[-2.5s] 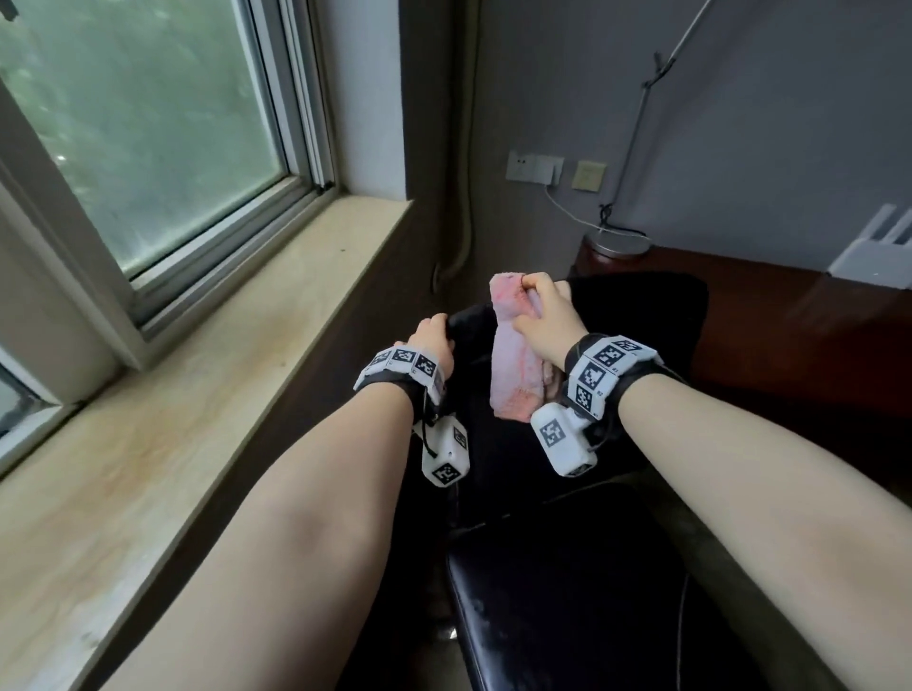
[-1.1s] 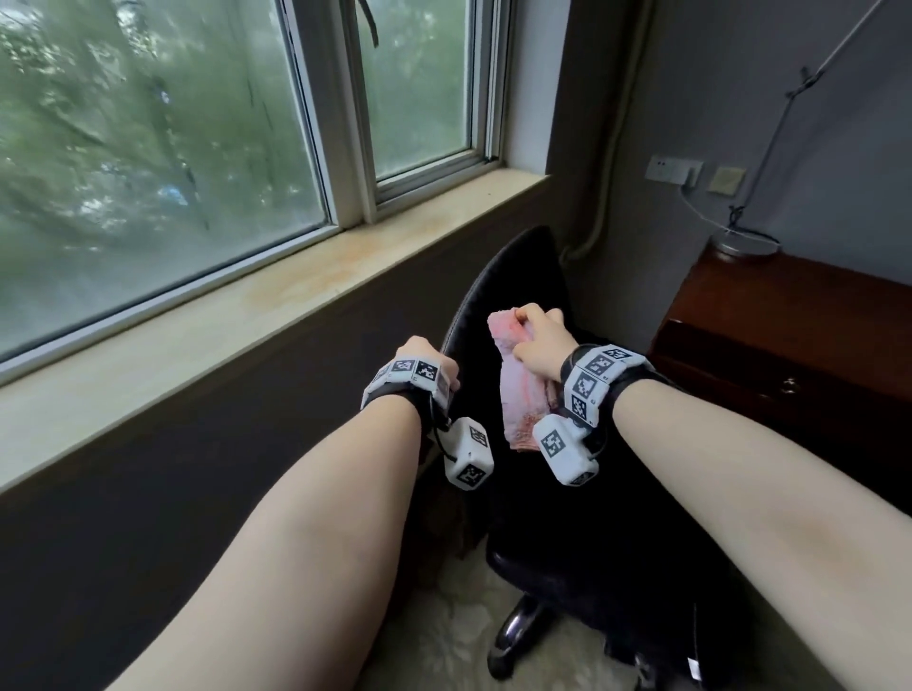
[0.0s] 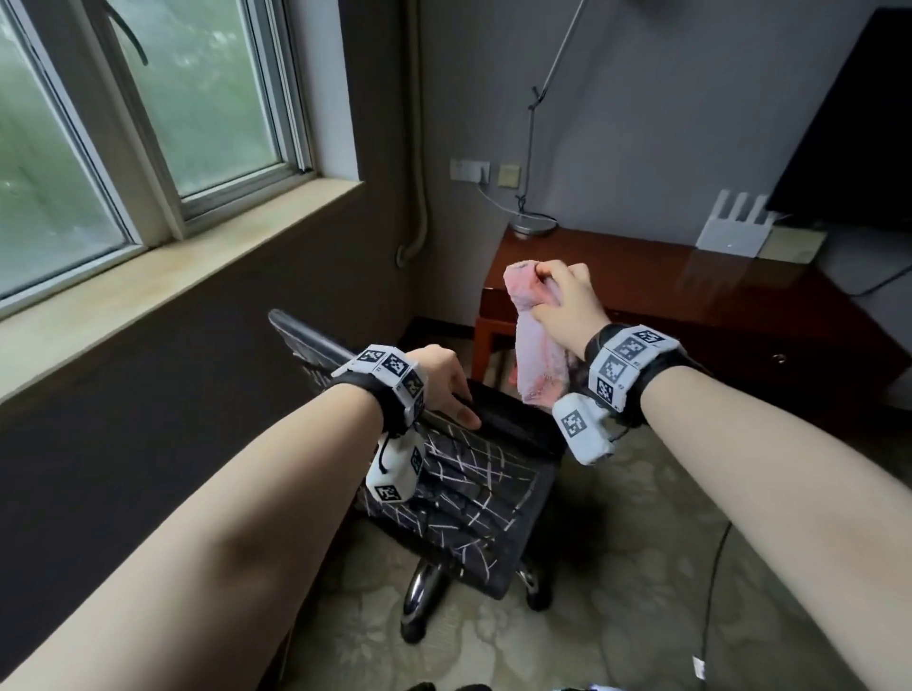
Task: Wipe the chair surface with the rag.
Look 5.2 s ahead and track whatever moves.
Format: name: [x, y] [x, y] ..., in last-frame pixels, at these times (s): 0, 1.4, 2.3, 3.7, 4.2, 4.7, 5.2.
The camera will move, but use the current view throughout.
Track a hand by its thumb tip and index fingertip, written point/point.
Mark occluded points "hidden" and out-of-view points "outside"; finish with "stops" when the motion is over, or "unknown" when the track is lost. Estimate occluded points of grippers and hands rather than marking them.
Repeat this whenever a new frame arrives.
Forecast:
pink rag: [536, 335] [510, 361] [596, 434] [546, 471] [629, 434] [605, 448] [631, 428]
black office chair: [449, 477] [527, 494] [587, 515] [574, 542] [587, 517] [604, 521] [589, 511]
left hand: [479, 423]/[467, 402] [474, 395]/[488, 417] [516, 426]/[514, 421] [493, 446]/[513, 446] [517, 431]/[519, 428] [569, 401]/[566, 385] [529, 411]/[523, 398]
right hand: [547, 307]/[532, 275] [506, 332]/[477, 305] [594, 448]/[595, 425] [550, 488]/[528, 478] [642, 405]/[637, 372] [611, 417]/[596, 385] [645, 396]/[635, 362]

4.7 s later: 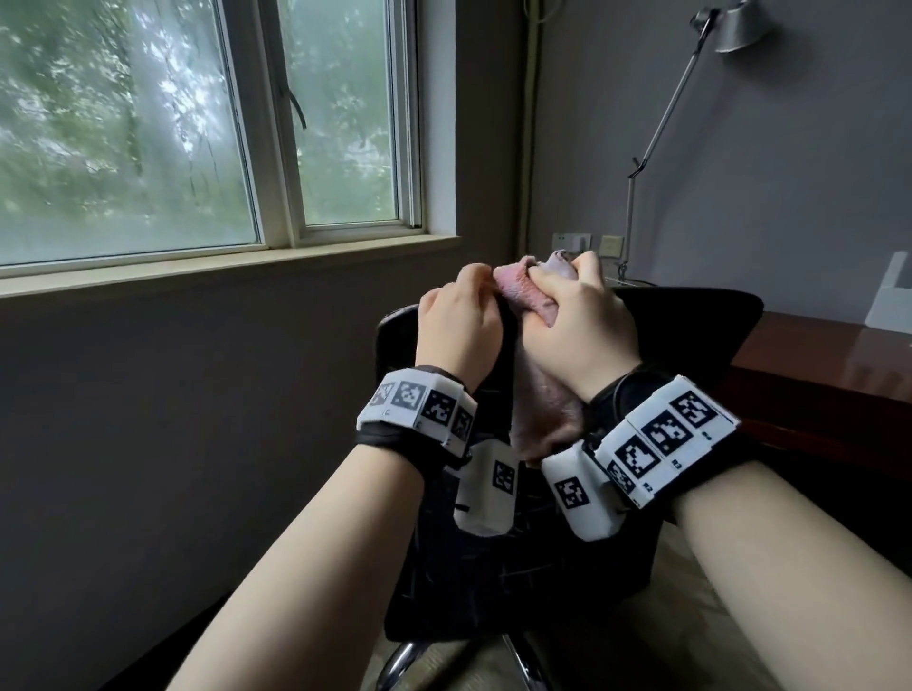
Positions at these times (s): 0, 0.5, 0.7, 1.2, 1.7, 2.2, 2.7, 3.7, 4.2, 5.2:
pink rag: [533, 363] [587, 357] [597, 358] [638, 364] [738, 378] [678, 450] [539, 390] [425, 341] [433, 381] [488, 371]
black office chair: [530, 482] [517, 468] [533, 468] [560, 463] [564, 458] [560, 472] [484, 460] [554, 428] [554, 453] [504, 490]
left hand: [481, 282]/[489, 274] [434, 290]/[437, 282] [467, 286]/[474, 277] [519, 290]/[541, 286] [519, 291]/[534, 287] [520, 290]/[536, 282] [352, 290]/[351, 290] [420, 344]/[432, 342] [391, 313]/[446, 340] [428, 335]/[429, 351]
right hand: [534, 309]/[521, 270] [595, 300]/[591, 263] [605, 304]/[607, 264] [646, 309]/[637, 272] [759, 342]/[755, 348] [693, 401]/[689, 411] [539, 340]/[547, 298] [426, 363]/[403, 335] [432, 413]/[410, 384] [496, 333]/[486, 297]

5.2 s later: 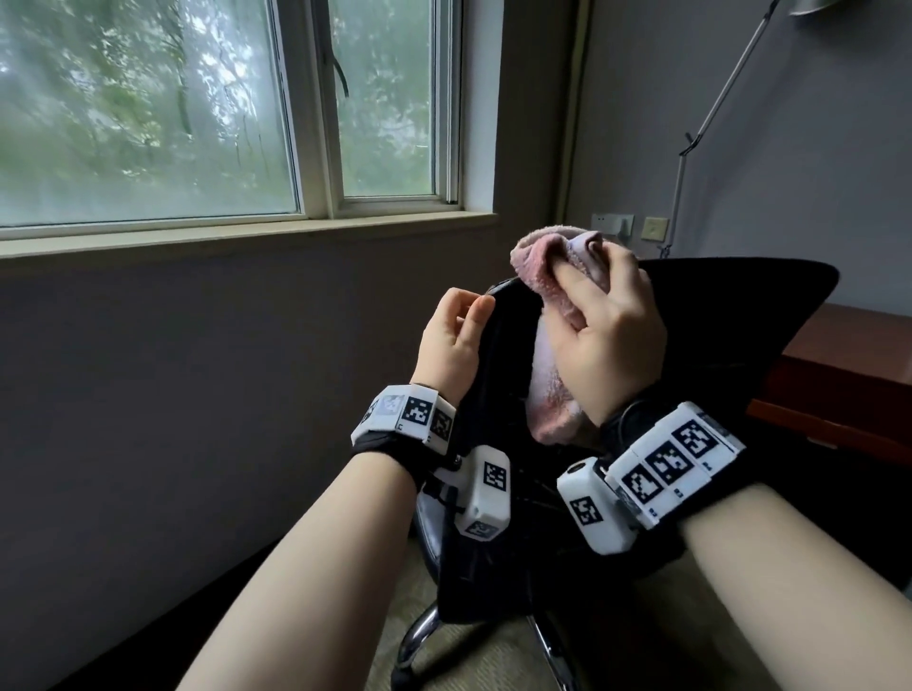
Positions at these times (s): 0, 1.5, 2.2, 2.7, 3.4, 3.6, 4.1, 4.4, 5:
pink rag: [549, 335] [558, 344] [561, 450] [633, 397] [572, 431] [572, 444] [606, 365] [607, 360] [589, 458]
black office chair: [556, 459] [536, 455] [545, 466] [595, 464] [557, 455] [556, 457] [559, 444] [557, 433] [553, 443]
left hand: [483, 297]/[484, 314] [437, 290]/[443, 304] [439, 289]/[444, 304] [556, 258]/[570, 227] [515, 259]/[535, 251] [510, 258]/[528, 251] [502, 261]/[520, 255] [486, 257]/[507, 253] [486, 257]/[503, 253]
right hand: [558, 296]/[551, 257] [564, 295]/[560, 278] [548, 403]/[535, 401] [629, 337]/[619, 322] [565, 387]/[558, 383] [562, 393]/[550, 386] [610, 308]/[607, 291] [603, 313]/[605, 308] [575, 406]/[562, 402]

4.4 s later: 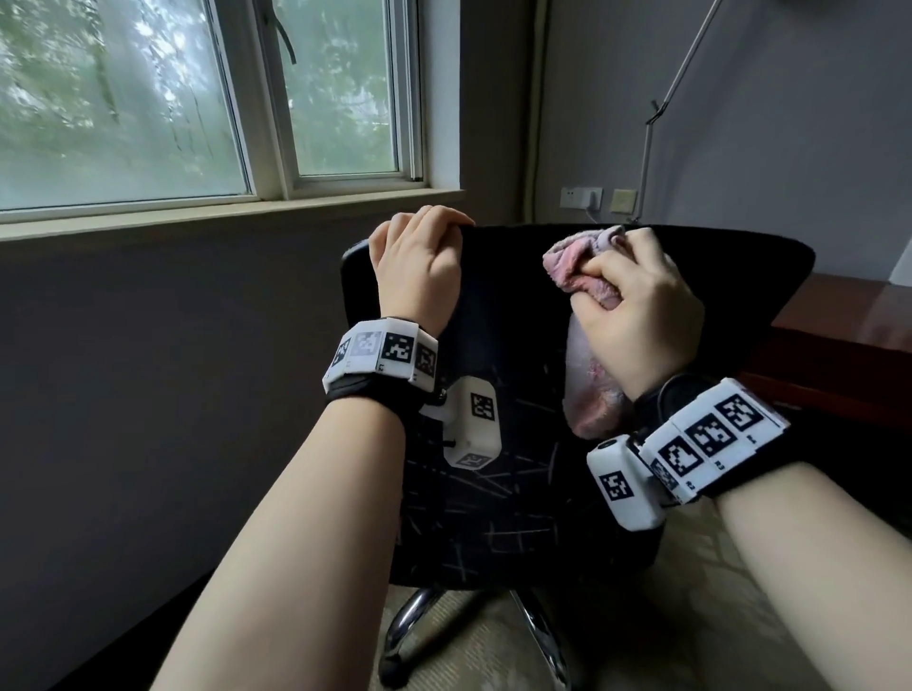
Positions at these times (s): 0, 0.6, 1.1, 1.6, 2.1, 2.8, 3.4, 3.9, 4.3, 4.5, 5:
pink rag: [584, 339] [569, 442] [642, 386] [617, 325] [601, 410] [640, 327] [592, 420] [642, 451] [707, 317] [670, 334] [631, 434]
black office chair: [534, 420] [531, 431] [582, 435] [576, 419] [574, 417] [560, 415] [557, 414] [576, 433] [601, 414] [583, 402] [572, 396]
left hand: [448, 231]/[472, 226] [448, 231]/[468, 226] [554, 258]/[569, 195] [537, 274]/[560, 225] [531, 276]/[557, 225] [497, 273]/[524, 226] [495, 275]/[517, 224] [516, 284]/[511, 198] [595, 286]/[633, 221] [595, 282]/[628, 223] [577, 281]/[614, 229]
right hand: [578, 288]/[581, 282] [552, 389]/[539, 385] [636, 328]/[632, 310] [619, 279]/[619, 264] [592, 370]/[587, 364] [648, 275]/[650, 255] [579, 371]/[573, 360] [626, 382]/[615, 378] [715, 274]/[718, 257] [677, 290]/[676, 275] [619, 391]/[612, 387]

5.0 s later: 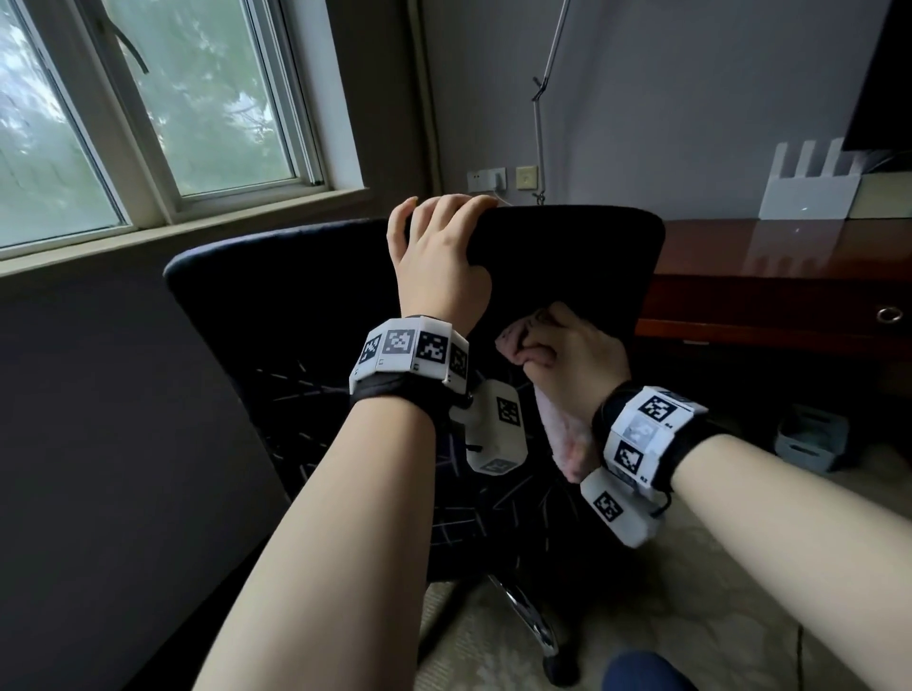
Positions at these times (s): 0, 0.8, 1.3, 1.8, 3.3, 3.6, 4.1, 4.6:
pink rag: [550, 402] [564, 308] [555, 404] [618, 379] [595, 461] [502, 421] [371, 392] [373, 413]
black office chair: [484, 378] [476, 389] [490, 397] [502, 402] [506, 406] [437, 401] [347, 415] [350, 432]
left hand: [466, 264]/[493, 207] [418, 276]/[443, 215] [419, 270]/[437, 215] [462, 263]/[465, 195] [479, 281]/[514, 206] [341, 270]/[335, 210] [168, 248]/[183, 237] [202, 263]/[214, 248]
right hand: [532, 363]/[526, 360] [557, 264]/[557, 244] [538, 362]/[537, 356] [598, 330]/[593, 313] [573, 408]/[560, 404] [491, 382]/[471, 346] [363, 362]/[351, 317] [361, 371]/[349, 326]

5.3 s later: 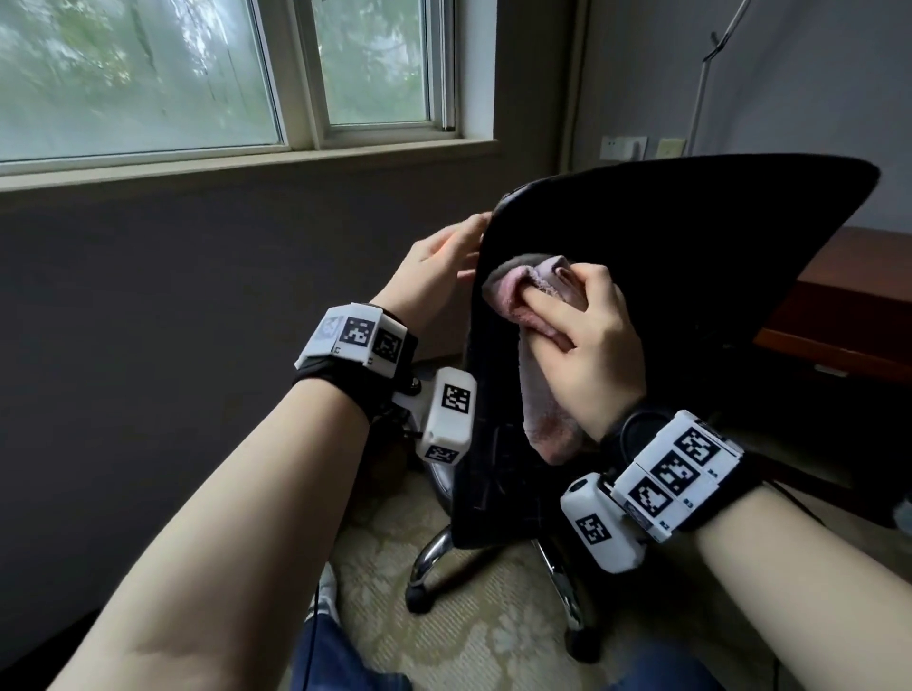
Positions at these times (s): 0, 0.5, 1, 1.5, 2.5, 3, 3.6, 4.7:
pink rag: [533, 359] [519, 316] [521, 382] [575, 453] [485, 372] [524, 462] [511, 365] [530, 334]
black office chair: [520, 413] [618, 365] [602, 365] [633, 359] [570, 356] [575, 361] [504, 365] [502, 351]
left hand: [475, 221]/[494, 218] [479, 225]/[532, 269] [481, 228]/[522, 263] [536, 277]/[533, 261] [473, 280]/[476, 274] [466, 276]/[475, 265] [430, 271]/[426, 260] [408, 260]/[407, 259]
right hand: [538, 321]/[520, 286] [505, 344]/[492, 318] [509, 435]/[498, 397] [562, 429]/[545, 389] [489, 406]/[479, 357] [503, 417]/[495, 385] [508, 344]/[510, 308] [541, 315]/[540, 275]

